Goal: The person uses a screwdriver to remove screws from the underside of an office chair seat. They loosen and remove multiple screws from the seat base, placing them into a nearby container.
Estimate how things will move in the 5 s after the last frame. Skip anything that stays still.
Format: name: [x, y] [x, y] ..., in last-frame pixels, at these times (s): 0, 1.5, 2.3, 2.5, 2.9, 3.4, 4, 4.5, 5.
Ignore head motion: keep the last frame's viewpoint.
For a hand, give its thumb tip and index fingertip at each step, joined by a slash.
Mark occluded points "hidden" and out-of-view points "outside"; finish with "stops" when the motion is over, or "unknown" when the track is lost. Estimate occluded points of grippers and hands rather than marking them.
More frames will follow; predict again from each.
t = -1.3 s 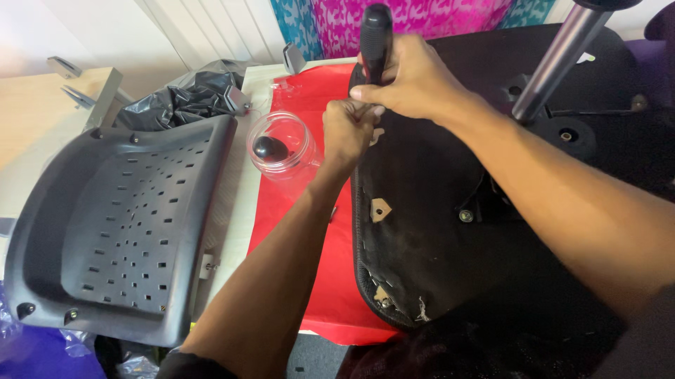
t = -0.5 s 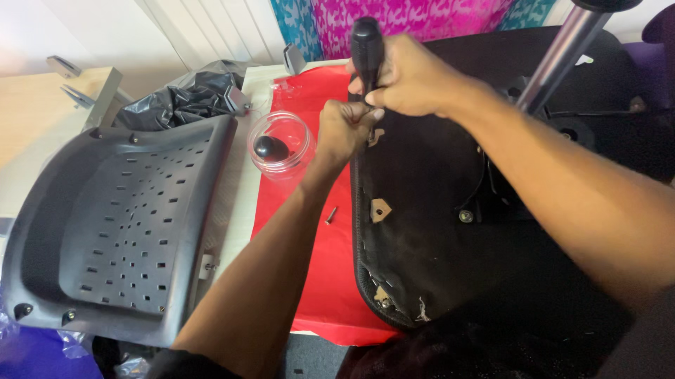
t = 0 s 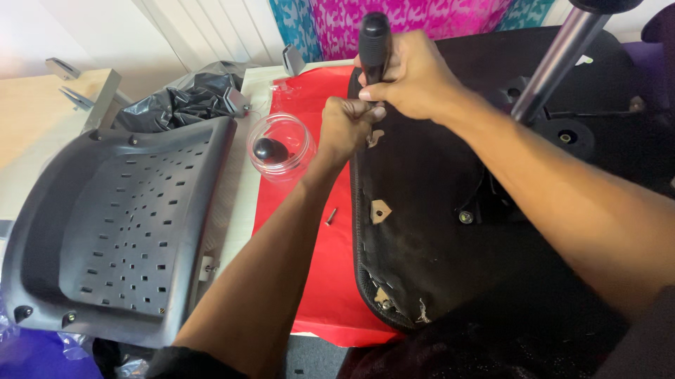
black-handled screwdriver: [373, 65] [417, 52] [446, 191] [431, 199] [426, 200] [426, 203] [485, 186] [567, 174] [655, 166]
left hand: [381, 109]/[378, 125] [381, 116]/[384, 101] [406, 173]/[390, 142] [404, 173]/[390, 141] [403, 173]/[390, 143] [405, 174]/[391, 145] [433, 189]/[444, 139] [520, 174]/[554, 151] [601, 155]/[633, 142]
right hand: [364, 94]/[363, 70] [395, 86]/[401, 60] [426, 195]/[430, 172] [418, 207]/[417, 185] [413, 208]/[413, 188] [414, 207]/[413, 189] [452, 189]/[459, 171] [668, 150]/outside outside

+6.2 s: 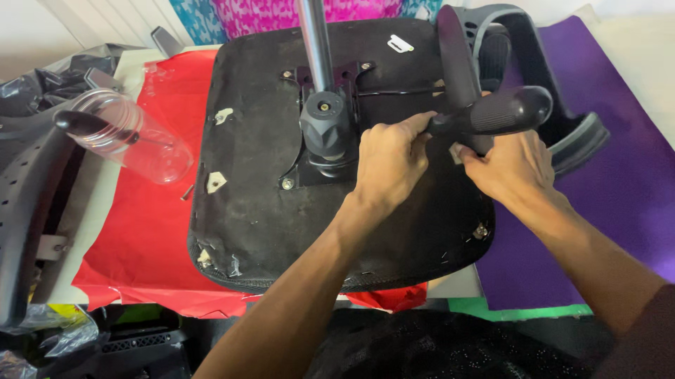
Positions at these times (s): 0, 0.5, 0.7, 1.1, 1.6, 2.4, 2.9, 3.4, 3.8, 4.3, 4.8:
black-handled screwdriver: [469, 119] [444, 115] [436, 112] [421, 114] [436, 125] [449, 113] [455, 113] [472, 109] [472, 101] [481, 91] [473, 93]
black and grey loop armrest: [512, 84] [502, 76] [511, 78] [526, 74] [556, 104] [532, 106] stops
left hand: [423, 138]/[434, 114] [398, 132]/[409, 109] [396, 127]/[407, 107] [391, 130]/[401, 108] [401, 136]/[416, 117] [420, 131]/[427, 110] [424, 130]/[437, 113] [439, 145]/[445, 133] [448, 146]/[453, 125] [455, 138]/[469, 125] [458, 149]/[451, 141]
right hand: [458, 154]/[476, 120] [468, 134]/[486, 104] [466, 135]/[494, 77] [489, 126]/[522, 65] [485, 170]/[503, 134] [465, 181]/[460, 150] [471, 180]/[457, 149] [435, 127]/[437, 108] [449, 122]/[457, 100] [459, 116]/[474, 88] [461, 118]/[475, 96]

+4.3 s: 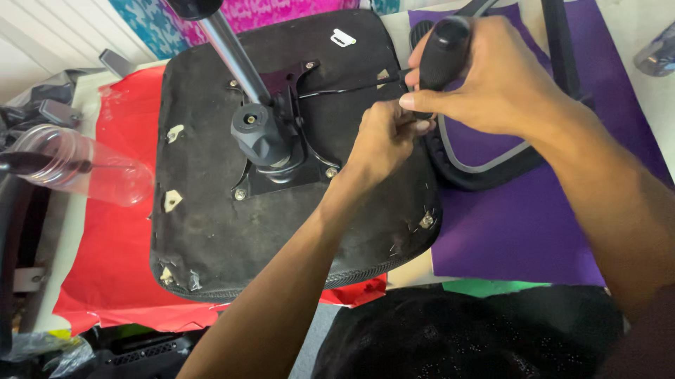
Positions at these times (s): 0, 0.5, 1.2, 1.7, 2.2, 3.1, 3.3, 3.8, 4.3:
black-handled screwdriver: [433, 74] [429, 75] [419, 57] [416, 67] [417, 69] [410, 70] [414, 73] [406, 74] [421, 89]
left hand: [420, 125]/[432, 109] [426, 134]/[419, 127] [410, 120]/[404, 127] [409, 124]/[404, 128] [405, 132]/[409, 123] [412, 121]/[410, 125] [409, 127]/[409, 129] [401, 126]/[403, 132] [415, 133]/[410, 131]
right hand: [408, 105]/[421, 73] [413, 105]/[427, 80] [408, 90]/[429, 70] [406, 96]/[424, 69] [405, 103]/[424, 77] [391, 100]/[402, 80] [404, 103]/[398, 68] [392, 109]/[407, 46] [373, 101]/[405, 105]

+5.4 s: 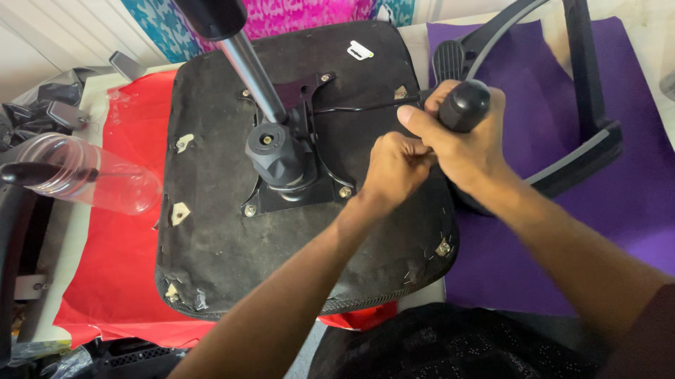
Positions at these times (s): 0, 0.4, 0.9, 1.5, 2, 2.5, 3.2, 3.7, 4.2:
black-handled screwdriver: [454, 118] [440, 110] [442, 108] [453, 95] [446, 103] [456, 86] [448, 124] [453, 101] [452, 108]
left hand: [432, 155]/[432, 158] [441, 154]/[442, 149] [432, 152]/[431, 157] [447, 150]/[432, 158] [432, 154]/[433, 153] [442, 147]/[439, 152] [431, 161]/[440, 155] [443, 150]/[440, 149] [430, 155]/[441, 149]
right hand: [404, 111]/[427, 121] [409, 144]/[428, 142] [396, 109]/[421, 102] [430, 131]/[453, 119] [394, 91]/[424, 91] [431, 114]/[455, 110] [401, 113]/[424, 121] [420, 131]/[449, 130] [398, 103]/[428, 110]

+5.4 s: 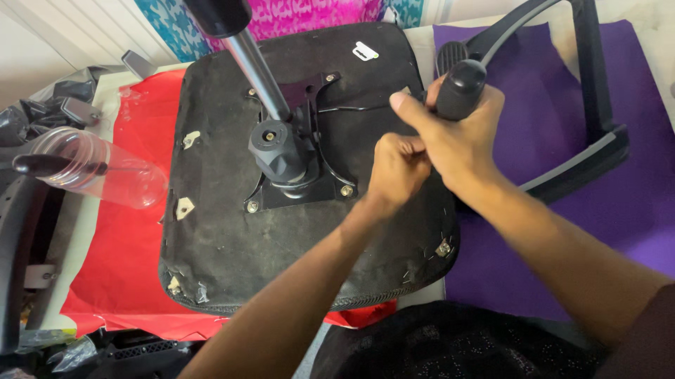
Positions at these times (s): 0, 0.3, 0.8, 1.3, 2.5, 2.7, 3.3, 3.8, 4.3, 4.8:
black-handled screwdriver: [452, 105] [456, 92] [440, 95] [447, 99] [448, 93] [444, 94] [449, 97] [445, 89] [445, 115] [447, 97]
left hand: [427, 160]/[439, 161] [445, 147]/[451, 135] [426, 145]/[434, 136] [440, 149]/[448, 137] [434, 154]/[440, 141] [441, 150]/[443, 142] [428, 148]/[433, 155] [439, 144]/[440, 144] [425, 162]/[428, 164] [435, 152]/[429, 153]
right hand: [400, 98]/[427, 109] [413, 113]/[439, 115] [396, 102]/[423, 98] [401, 116]/[426, 120] [405, 121]/[434, 119] [397, 116]/[424, 116] [399, 108]/[427, 115] [401, 115]/[432, 114] [393, 117]/[423, 110] [405, 130]/[435, 124]

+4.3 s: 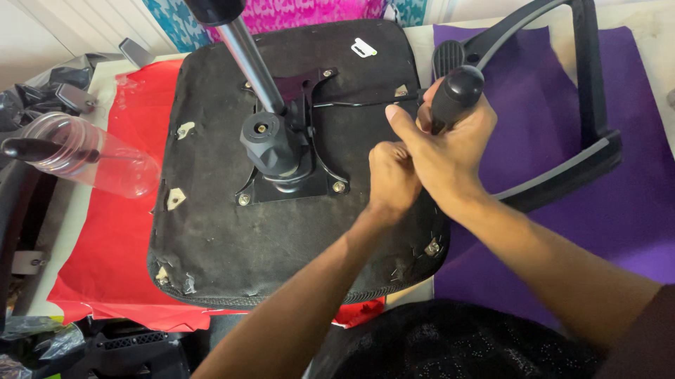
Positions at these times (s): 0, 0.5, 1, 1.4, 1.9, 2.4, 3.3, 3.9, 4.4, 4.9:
black-handled screwdriver: [446, 109] [448, 91] [447, 96] [449, 94] [445, 85] [458, 91] [453, 87] [459, 89] [453, 85] [469, 86]
left hand: [425, 157]/[428, 159] [435, 147]/[429, 149] [428, 145]/[427, 151] [439, 150]/[443, 139] [423, 145]/[428, 150] [444, 144]/[446, 137] [429, 136]/[441, 130] [442, 140]/[446, 132] [435, 137]/[431, 137] [446, 144]/[452, 132]
right hand: [393, 109]/[423, 102] [405, 122]/[435, 117] [392, 107]/[423, 102] [401, 114]/[432, 118] [400, 101]/[429, 86] [409, 102]/[436, 113] [401, 92]/[434, 80] [408, 102]/[436, 113] [393, 101]/[431, 81] [418, 101]/[453, 108]

